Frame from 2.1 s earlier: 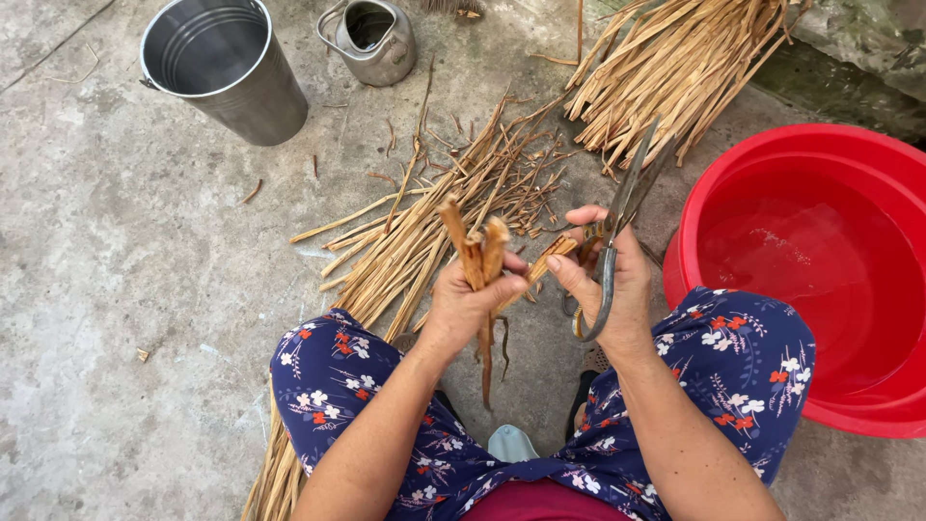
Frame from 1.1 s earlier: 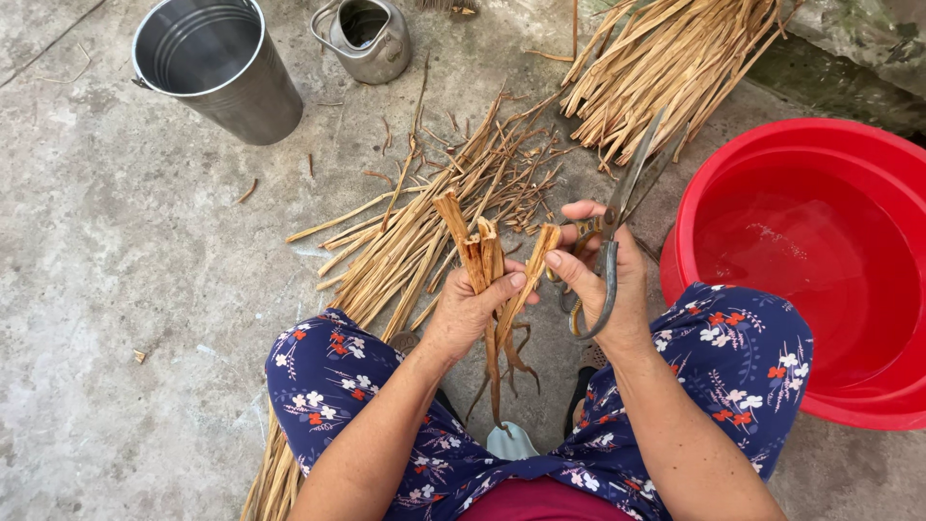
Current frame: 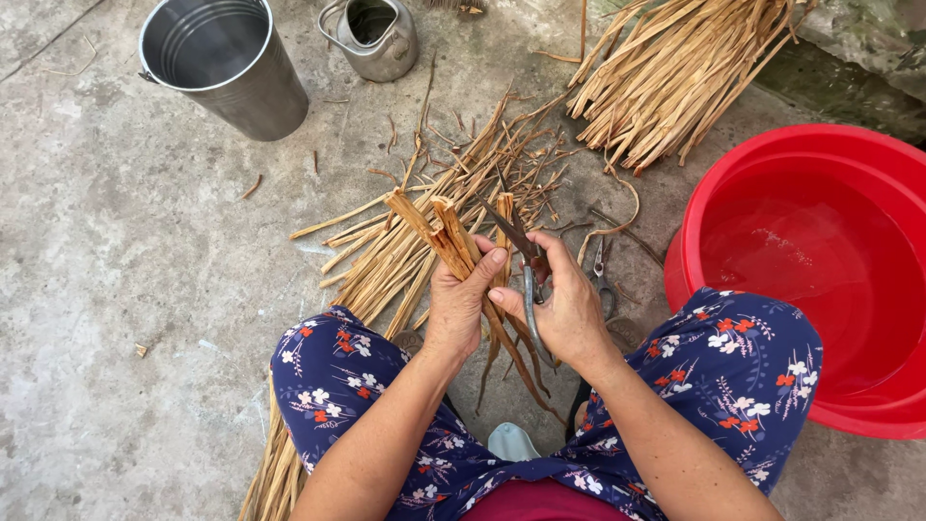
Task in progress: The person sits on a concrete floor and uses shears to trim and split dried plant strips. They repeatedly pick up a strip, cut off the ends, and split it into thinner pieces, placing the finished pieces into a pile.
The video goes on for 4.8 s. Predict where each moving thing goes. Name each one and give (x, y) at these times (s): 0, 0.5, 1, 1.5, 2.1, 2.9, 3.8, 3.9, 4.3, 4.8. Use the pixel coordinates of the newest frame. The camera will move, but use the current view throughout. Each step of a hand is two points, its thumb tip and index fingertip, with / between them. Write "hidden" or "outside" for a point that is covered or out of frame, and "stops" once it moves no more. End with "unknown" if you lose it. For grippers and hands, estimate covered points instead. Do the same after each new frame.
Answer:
large metal shears: (530, 268) (531, 260) (583, 226) (606, 219) (604, 214) (532, 262) (550, 253) (573, 234) (598, 222) (528, 270)
handful of dried plant strips: (485, 285) (486, 285) (514, 291) (518, 287) (512, 295) (495, 287) (506, 277) (506, 281) (505, 285) (485, 282)
left hand: (498, 256)/(492, 249) (501, 257)/(498, 251) (536, 277)/(541, 264) (553, 291)/(541, 262) (528, 278)/(538, 269) (505, 256)/(507, 248) (530, 278)/(523, 247) (541, 284)/(534, 249) (532, 281)/(532, 267) (501, 258)/(497, 248)
right hand: (491, 297)/(532, 235) (501, 282)/(522, 257) (540, 246)/(558, 213) (551, 243)/(570, 211) (559, 246)/(570, 210) (497, 285)/(526, 245) (512, 269)/(528, 236) (527, 260)/(538, 230) (550, 249)/(559, 217) (492, 296)/(523, 241)

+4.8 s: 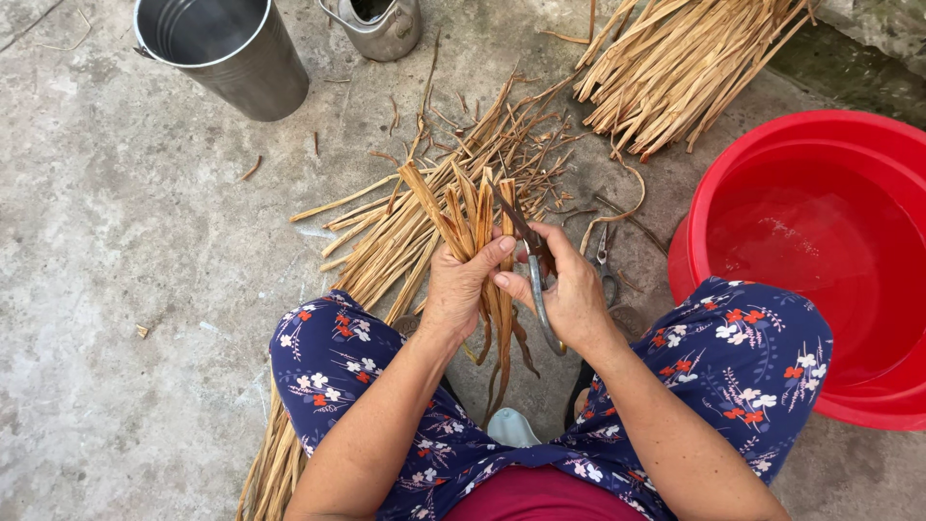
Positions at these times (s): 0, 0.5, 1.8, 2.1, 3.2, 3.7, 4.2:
large metal shears: (532, 256) (534, 249) (611, 205) (595, 216) (527, 251) (591, 214) (585, 253)
handful of dried plant strips: (488, 268) (485, 268) (509, 278) (507, 277) (488, 273) (510, 277) (507, 269)
left hand: (505, 244)/(501, 233) (504, 241)/(499, 235) (523, 251)/(533, 243) (525, 258)/(529, 248) (503, 239)/(500, 232) (531, 257)/(537, 249) (543, 283)/(541, 264)
right hand: (495, 282)/(527, 227) (507, 270)/(525, 245) (558, 236)/(570, 201) (545, 246)/(558, 209) (496, 276)/(525, 228) (537, 240)/(556, 203) (581, 272)/(577, 212)

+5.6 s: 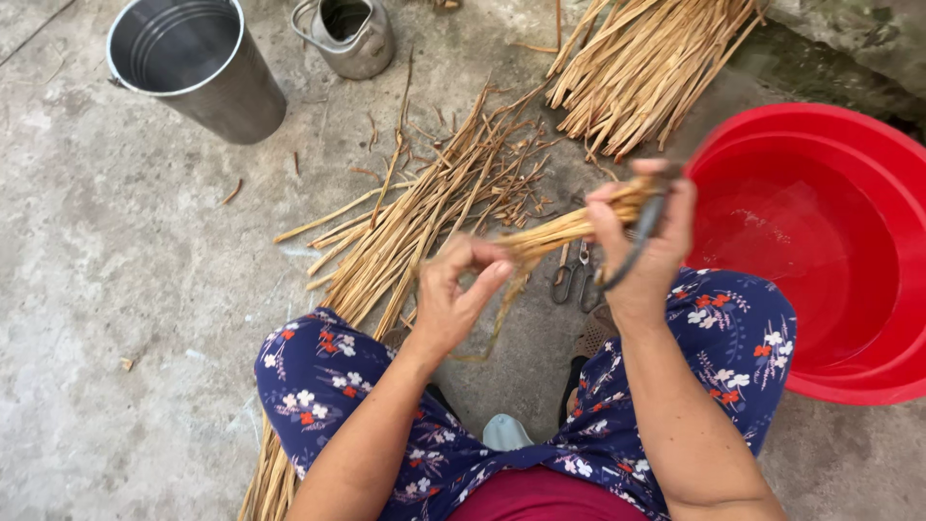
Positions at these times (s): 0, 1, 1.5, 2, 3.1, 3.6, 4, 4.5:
large metal shears: (654, 210) (538, 276) (642, 199) (581, 221) (582, 247) (575, 255) (581, 255) (574, 262)
handful of dried plant strips: (547, 236) (383, 211) (365, 224) (414, 236) (431, 248) (439, 255) (436, 244) (432, 235)
left hand: (519, 275)/(515, 260) (330, 142)/(364, 134) (383, 200)/(407, 189) (434, 244)/(455, 241) (448, 263)/(451, 248) (454, 269)/(448, 248) (440, 260)/(433, 243) (428, 256)/(428, 219)
right hand: (590, 206)/(630, 172) (515, 291)/(523, 275) (600, 215)/(615, 184) (554, 250)/(560, 223) (559, 294)/(576, 226) (555, 291)/(564, 252) (558, 294)/(566, 252) (548, 299)/(560, 259)

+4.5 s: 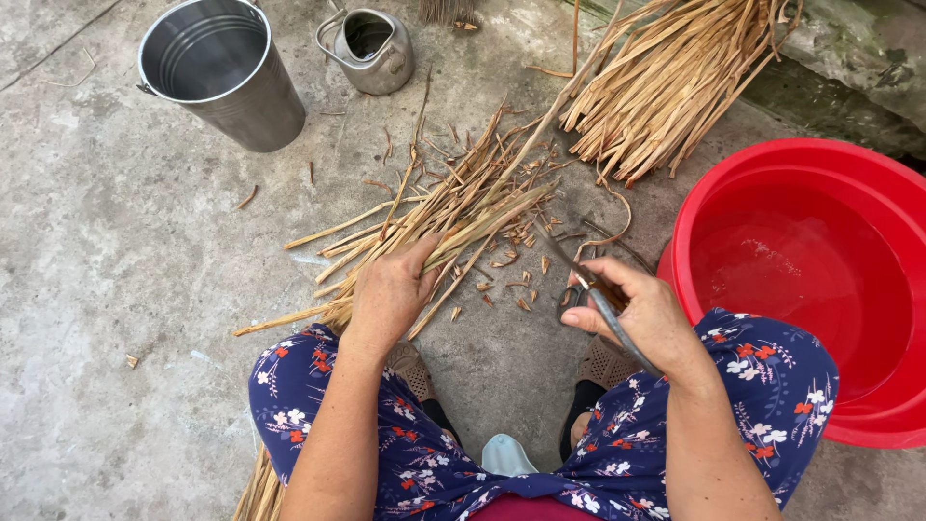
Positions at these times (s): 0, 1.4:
large metal shears: (587, 284) (702, 221)
left hand: (441, 269)/(443, 233) (435, 282)/(444, 254)
right hand: (560, 320)/(573, 280) (655, 229)/(661, 220)

